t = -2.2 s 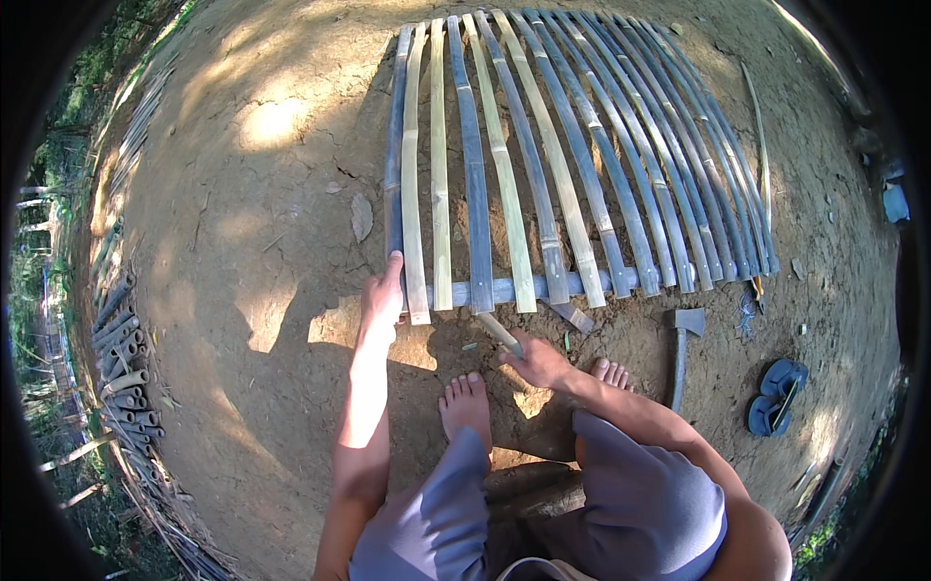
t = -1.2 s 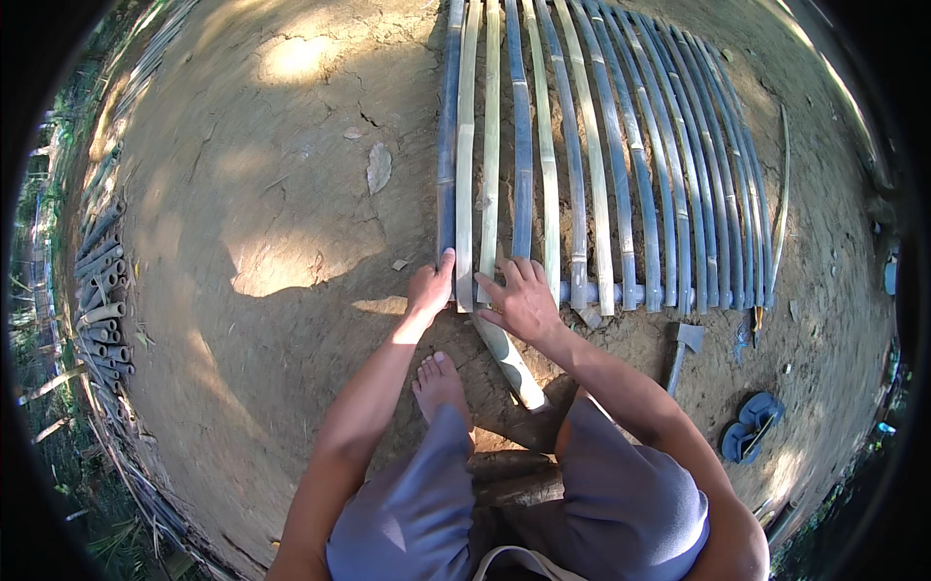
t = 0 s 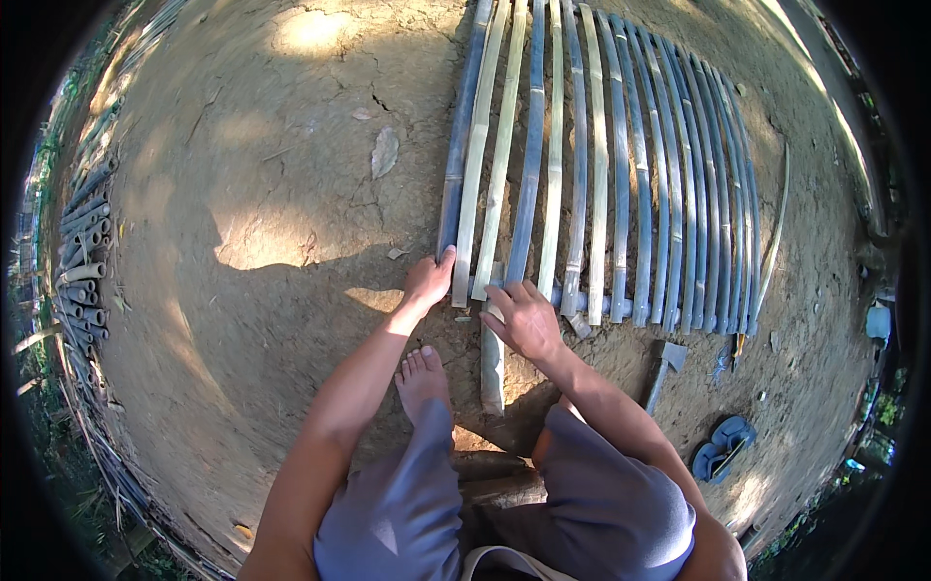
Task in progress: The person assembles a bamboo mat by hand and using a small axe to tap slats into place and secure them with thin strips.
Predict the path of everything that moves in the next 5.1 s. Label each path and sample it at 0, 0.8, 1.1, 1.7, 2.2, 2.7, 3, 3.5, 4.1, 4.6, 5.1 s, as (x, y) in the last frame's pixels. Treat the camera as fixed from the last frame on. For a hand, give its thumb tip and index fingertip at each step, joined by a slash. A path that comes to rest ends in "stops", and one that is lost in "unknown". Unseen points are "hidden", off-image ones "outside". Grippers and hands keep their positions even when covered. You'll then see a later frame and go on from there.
left hand: (452, 246)/(441, 275) (449, 250)/(441, 268) (450, 249)/(443, 273) (463, 262)/(452, 273) (462, 266)/(445, 274) (455, 279)/(464, 241) (455, 282)/(464, 248) (463, 291)/(474, 258) (455, 274)/(463, 246) (428, 265)/(430, 242) (476, 296)/(481, 274)
right hand: (482, 320)/(492, 290) (483, 305)/(482, 265) (484, 308)/(483, 264) (487, 309)/(484, 264) (483, 309)/(483, 259) (622, 337)/(635, 324) (711, 381)/(713, 382) (711, 361)/(712, 363) (564, 373)/(574, 372) (593, 378)/(602, 378) (616, 285)/(621, 277)

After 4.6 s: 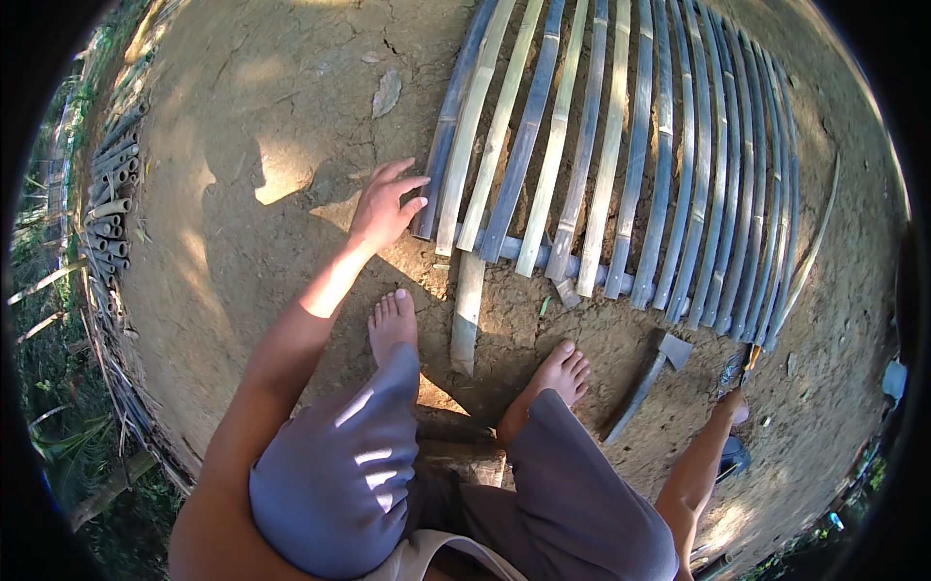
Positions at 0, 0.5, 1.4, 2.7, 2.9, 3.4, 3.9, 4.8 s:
small axe: (653, 373) (653, 373) (653, 373) (504, 249) (502, 247) (515, 243) (508, 248) (502, 244)
left hand: (423, 203)/(428, 179) (469, 241)/(476, 219) (477, 235)/(479, 232) (481, 238)/(478, 234) (479, 239)/(476, 235) (477, 232)/(478, 219) (495, 197)/(511, 165) unknown
right hand: (594, 359)/(605, 362) (624, 257)/(631, 249) (485, 243)/(475, 231) (507, 287)/(523, 247) (507, 287)/(525, 250) (516, 279)/(540, 235) (517, 286)/(535, 243) (512, 284)/(526, 242)

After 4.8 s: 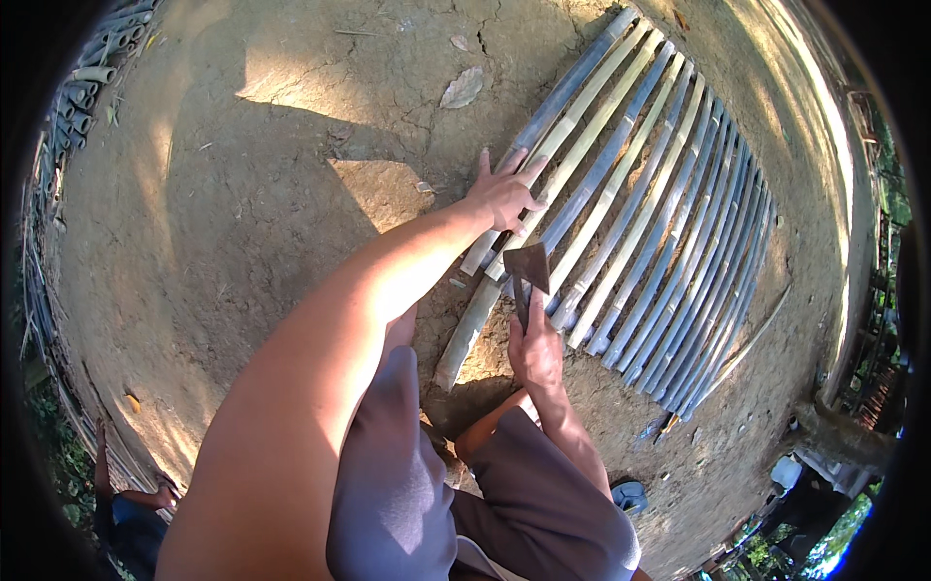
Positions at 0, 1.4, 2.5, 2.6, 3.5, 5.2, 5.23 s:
small axe: (525, 288) (527, 296) (578, 434) (579, 436) (573, 432) (614, 420) (614, 420)
long pale bamboo slat: (553, 142) (553, 142) (564, 131) (572, 134) (562, 128) (561, 150) (562, 147)
right hand: (513, 321)/(538, 288) (512, 324)/(536, 289) (559, 438)/(569, 445) (559, 440)/(570, 447) (557, 433)/(567, 442) (675, 345)/(679, 338) (667, 334)/(670, 327)

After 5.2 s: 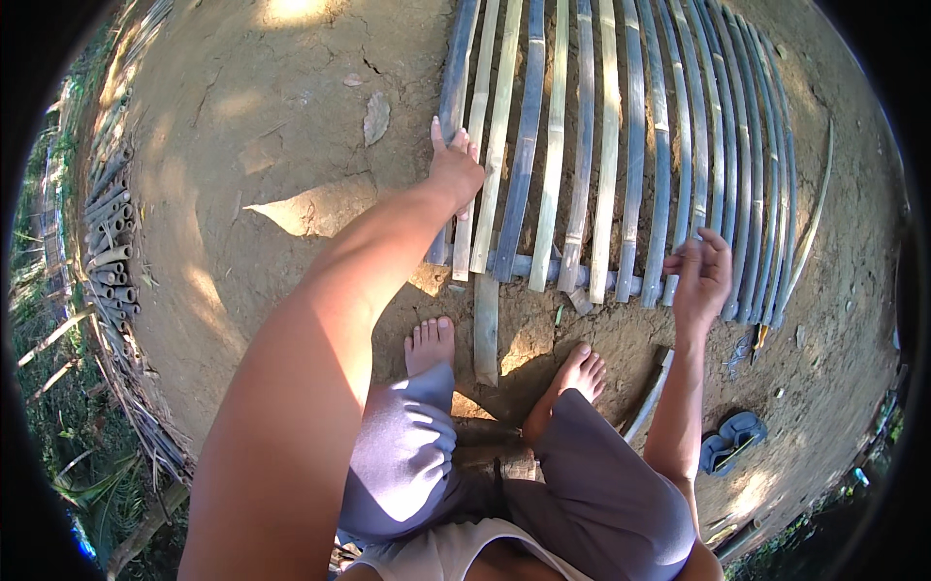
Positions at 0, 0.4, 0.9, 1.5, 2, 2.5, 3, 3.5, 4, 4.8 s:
left hand: (456, 217)/(470, 147) (459, 216)/(473, 145) (463, 214)/(475, 142) (455, 257)/(456, 239) (462, 216)/(471, 173) (464, 209)/(484, 139) (467, 207)/(486, 137) (465, 219)/(480, 178) (454, 250)/(478, 218) (454, 257)/(455, 252)
right hand: (696, 247)/(697, 238) (509, 246)/(507, 231) (473, 251)/(471, 245) (469, 249)/(466, 243) (472, 252)/(470, 247) (475, 252)/(475, 248) (471, 254)/(469, 250) (471, 253)/(471, 250) (473, 254)/(469, 247) (470, 267)/(458, 253)

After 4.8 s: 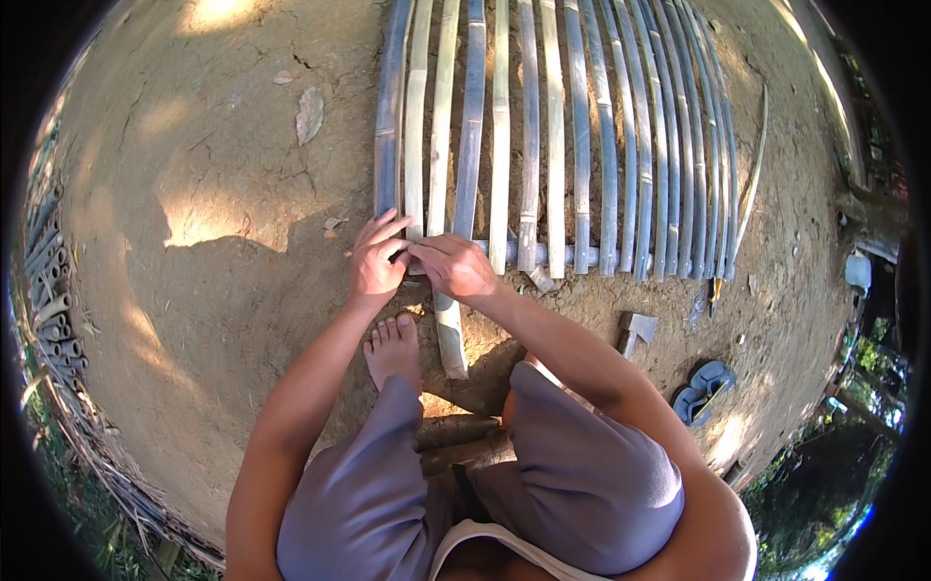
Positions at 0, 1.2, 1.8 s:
right hand: (426, 260)/(413, 246) (432, 280)/(431, 238) (617, 363)/(626, 371)

